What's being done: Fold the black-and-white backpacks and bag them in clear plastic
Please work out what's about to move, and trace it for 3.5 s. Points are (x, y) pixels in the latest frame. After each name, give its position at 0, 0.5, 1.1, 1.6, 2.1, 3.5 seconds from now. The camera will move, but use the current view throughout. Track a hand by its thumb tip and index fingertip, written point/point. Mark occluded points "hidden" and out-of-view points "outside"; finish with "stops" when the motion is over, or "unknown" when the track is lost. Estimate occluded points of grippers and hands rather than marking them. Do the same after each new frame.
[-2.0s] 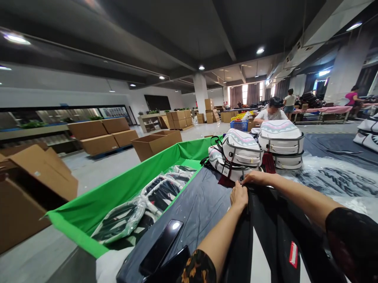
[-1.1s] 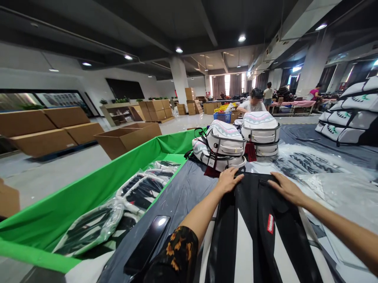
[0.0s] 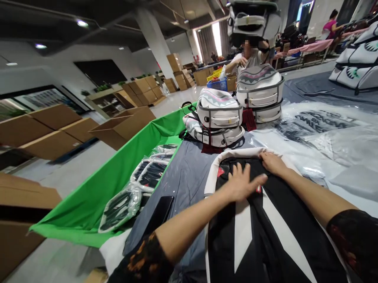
black-and-white backpack: (260, 224) (261, 208) (264, 218) (259, 214) (262, 214) (258, 214)
left hand: (257, 172)/(246, 161) (263, 177)/(254, 165) (249, 163)/(249, 155) (286, 259)/(275, 249) (267, 223)/(274, 212) (258, 186)/(248, 174)
right hand: (263, 159)/(259, 158) (274, 155)/(272, 146) (256, 188)/(251, 174) (251, 190)/(250, 177) outside (265, 156)/(263, 156)

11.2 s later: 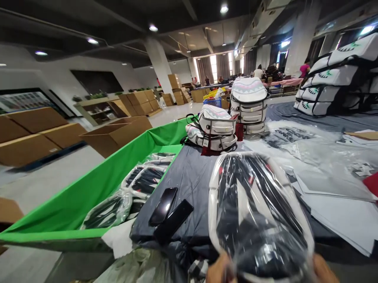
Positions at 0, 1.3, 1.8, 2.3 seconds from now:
black-and-white backpack: (255, 212) (247, 179) stops
clear plastic bag: (257, 220) (250, 195) (248, 196) (248, 198)
dark hang tag with barcode: hidden (299, 262) (308, 267) (302, 268)
left hand: (236, 239)/(233, 234) (288, 238)/(278, 233) (286, 239)/(276, 235) (288, 239)/(280, 245)
right hand: (289, 237)/(287, 239) (300, 236)/(296, 239) (300, 265)/(297, 265) (309, 261)/(293, 257)

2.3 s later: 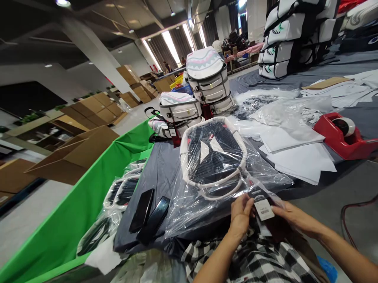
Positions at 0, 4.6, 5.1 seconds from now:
black-and-white backpack: (213, 157) (213, 164) (217, 164)
clear plastic bag: (217, 173) (224, 179) (222, 171)
left hand: (254, 195)/(250, 202) (178, 258)/(186, 250) (168, 219)/(180, 218)
right hand: (270, 205)/(262, 207) (311, 206)/(302, 202) unknown

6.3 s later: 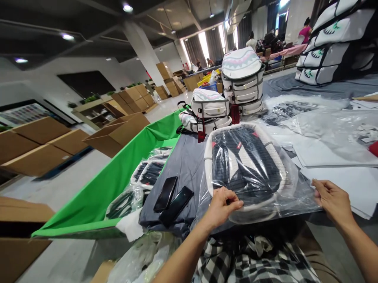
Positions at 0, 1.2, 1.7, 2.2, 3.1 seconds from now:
right hand: (307, 178)/(312, 185) (374, 175)/(373, 180) unknown

